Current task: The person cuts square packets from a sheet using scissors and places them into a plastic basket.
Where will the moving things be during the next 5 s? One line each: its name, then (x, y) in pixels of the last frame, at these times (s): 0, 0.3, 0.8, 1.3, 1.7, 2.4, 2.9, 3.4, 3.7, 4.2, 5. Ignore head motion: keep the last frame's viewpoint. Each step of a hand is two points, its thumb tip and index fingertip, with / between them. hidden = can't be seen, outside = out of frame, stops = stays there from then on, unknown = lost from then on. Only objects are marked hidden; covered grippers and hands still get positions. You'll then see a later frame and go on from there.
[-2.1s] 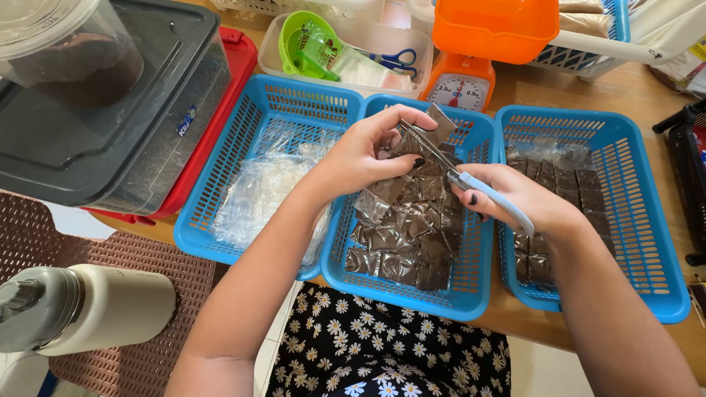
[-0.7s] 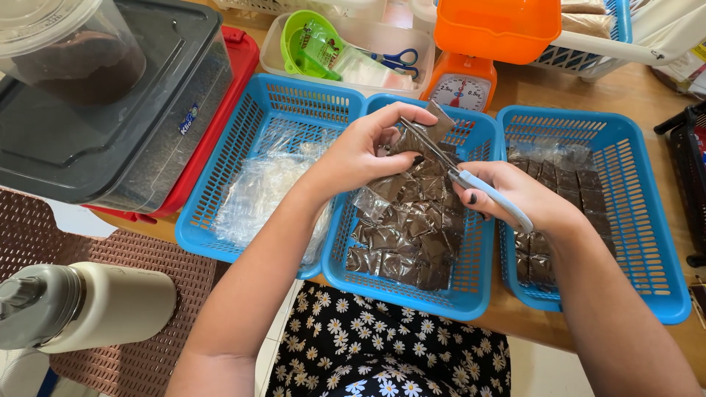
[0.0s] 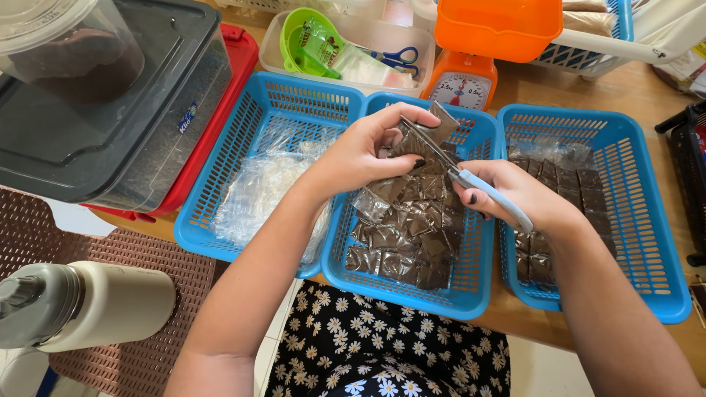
large scissors with light blue handles: (461, 175) (462, 176) (463, 177) (461, 176) (460, 177) (471, 169) (475, 148) (501, 127) (497, 132) (461, 173) (461, 174)
strip of brown square packets: (420, 137) (420, 137) (422, 142) (423, 143) (426, 149) (418, 164) (433, 161) (445, 155) (421, 123) (417, 126) (419, 129)
left hand: (415, 159)/(433, 122) (415, 159)/(431, 123) (425, 161)/(437, 118) (425, 163)/(436, 117) (427, 166)/(439, 122) (428, 172)/(447, 119) (437, 173)/(453, 119) (433, 169)/(444, 159) (410, 142)/(428, 117) (407, 145)/(419, 114) (413, 150)/(425, 117)
right hand: (455, 195)/(471, 203) (456, 194)/(477, 205) (457, 197)/(473, 204) (456, 197)/(472, 205) (457, 195)/(470, 204) (465, 186)/(464, 198) (454, 170)/(455, 167) (473, 149)/(474, 150) (483, 140)/(473, 155) (457, 188)/(465, 201) (457, 185)/(462, 199)

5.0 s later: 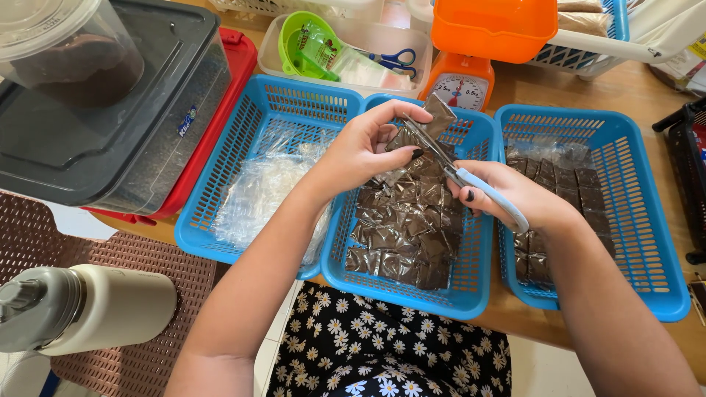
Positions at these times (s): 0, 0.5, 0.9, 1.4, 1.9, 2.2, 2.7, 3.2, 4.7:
large scissors with light blue handles: (459, 174) (459, 174) (458, 173) (458, 173) (456, 174) (456, 173) (455, 174) (454, 175) (469, 148)
strip of brown square packets: (417, 130) (417, 130) (415, 128) (414, 127) (416, 131) (415, 130) (417, 135) (420, 140) (424, 160)
left hand: (411, 151)/(422, 118) (409, 150)/(421, 119) (406, 147)/(418, 114) (408, 145)/(421, 111) (410, 152)/(424, 117) (410, 150)/(423, 112) (420, 156)/(430, 113) (423, 160)/(436, 120) (432, 173)/(445, 113)
right hand: (455, 186)/(460, 199) (455, 184)/(465, 200) (458, 184)/(463, 201) (454, 191)/(473, 204) (453, 188)/(466, 202) (451, 191)/(474, 204) (451, 191)/(467, 203) (451, 193)/(466, 203) (452, 170)/(452, 172)

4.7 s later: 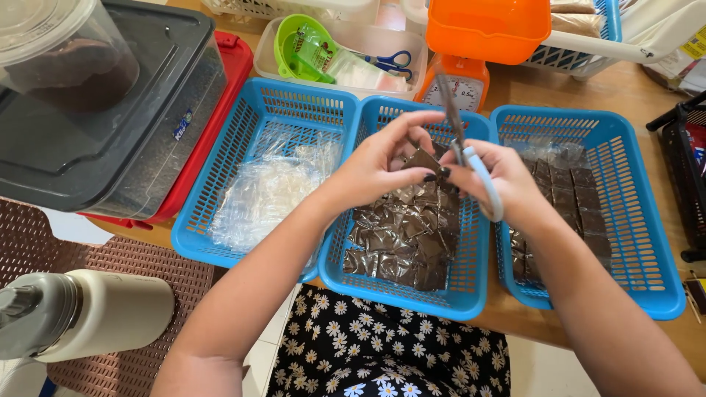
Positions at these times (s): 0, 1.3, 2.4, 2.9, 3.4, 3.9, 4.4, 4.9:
large scissors with light blue handles: (464, 149) (451, 173) (450, 177) (449, 177) (449, 177) (448, 180) stops
strip of brown square packets: (420, 161) (400, 114) (410, 126) (413, 127) (415, 129) (419, 138) (422, 142) (428, 152)
left hand: (428, 174)/(440, 115) (390, 133)/(399, 101) (396, 149)/(415, 119) (396, 151)/(416, 121) (397, 152)/(417, 122) (408, 158)/(420, 125) (415, 161)/(425, 125) (421, 169)/(434, 135)
right hand: (448, 171)/(448, 172) (445, 184)/(459, 202) (444, 194)/(464, 207) (441, 194)/(464, 207) (441, 194)/(465, 207) (443, 200)/(460, 206) stops

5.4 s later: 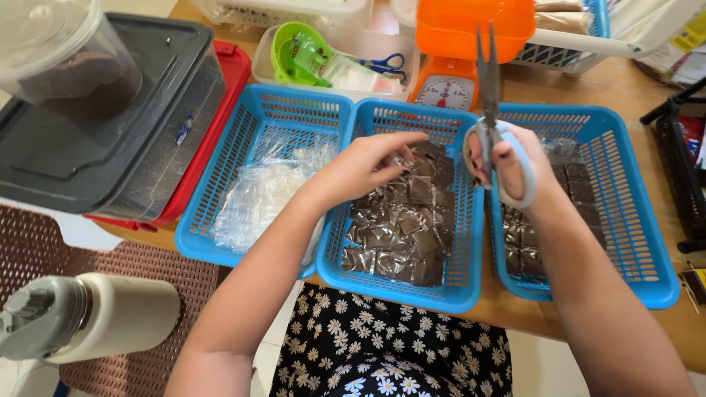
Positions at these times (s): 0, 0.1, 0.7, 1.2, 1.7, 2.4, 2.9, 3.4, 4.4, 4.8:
large scissors with light blue handles: (491, 124) (492, 119) (666, 97) (670, 135) (687, 135) (497, 126) (505, 106) (513, 112) (460, 151) (461, 160)
strip of brown square packets: hidden hidden (597, 222) (597, 222) (585, 233) (454, 148) (428, 148) (440, 162) (388, 120) (378, 115)
left hand: (401, 167)/(425, 133) (390, 154)/(416, 130) (318, 166)/(304, 173) (547, 220)/(545, 230) (586, 219)/(582, 222) (441, 143)/(462, 123) (415, 172)/(433, 131) (423, 173)/(434, 142) (398, 132)/(408, 96) (391, 124)/(394, 83)
right hand: (501, 145)/(470, 157) (498, 141)/(470, 153) (632, 100)/(612, 120) (641, 132)/(628, 157) (656, 134)/(642, 161) (471, 148)/(461, 143) (461, 145)/(476, 127) (465, 148)/(482, 132) (458, 166)/(447, 174) (472, 174)/(451, 184)

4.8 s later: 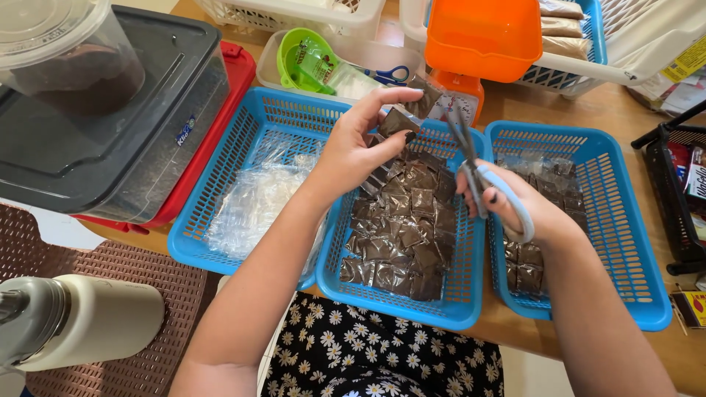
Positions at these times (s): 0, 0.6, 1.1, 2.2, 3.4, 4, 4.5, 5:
large scissors with light blue handles: (474, 171) (461, 185) (462, 184) (461, 184) stops
strip of brown square packets: (402, 121) (412, 139) (412, 139) (415, 140) (415, 148) (414, 149) (416, 151) (418, 155)
left hand: (408, 132)/(416, 91) (416, 152)/(431, 115) (417, 154)/(432, 116) (415, 146)/(424, 106) (422, 165)/(435, 130) (421, 166)/(436, 128) stops
right hand: (487, 186)/(461, 194) (459, 210)/(463, 211) (460, 209)/(470, 214) (457, 209)/(471, 216) (457, 213)/(465, 216) (457, 213)/(469, 219) (461, 211)/(464, 215) (458, 212)/(468, 218)

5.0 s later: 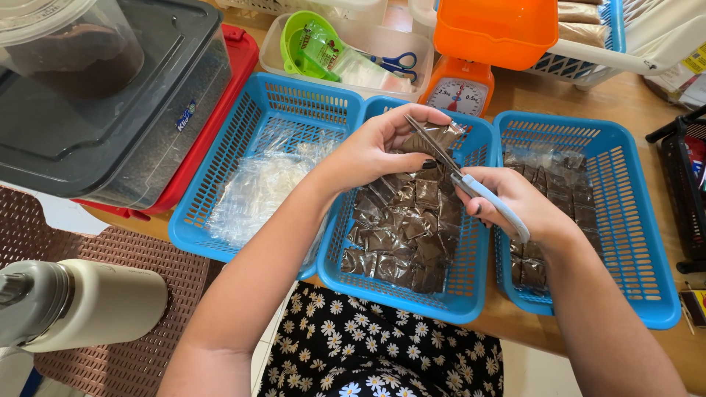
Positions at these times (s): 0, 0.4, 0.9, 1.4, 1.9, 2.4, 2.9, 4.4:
large scissors with light blue handles: (462, 179) (460, 178) (457, 177) (455, 177) (517, 129) (483, 142) (502, 131) (461, 175)
strip of brown square packets: (424, 144) (427, 149) (428, 150) (431, 155) (422, 159) (437, 162) (450, 161) (421, 129)
left hand: (431, 161)/(444, 119) (434, 164)/(450, 123) (437, 169)/(453, 125) (440, 174)/(460, 130) (433, 164)/(462, 117) (445, 175)/(455, 111) (435, 169)/(452, 157) (419, 145)/(437, 109)
right hand: (463, 205)/(473, 211) (460, 202)/(463, 206) (456, 199)/(460, 205) (455, 200)/(459, 205) (490, 145)/(483, 154) (459, 168)/(460, 166) (473, 154)/(476, 153) (455, 191)/(469, 206)

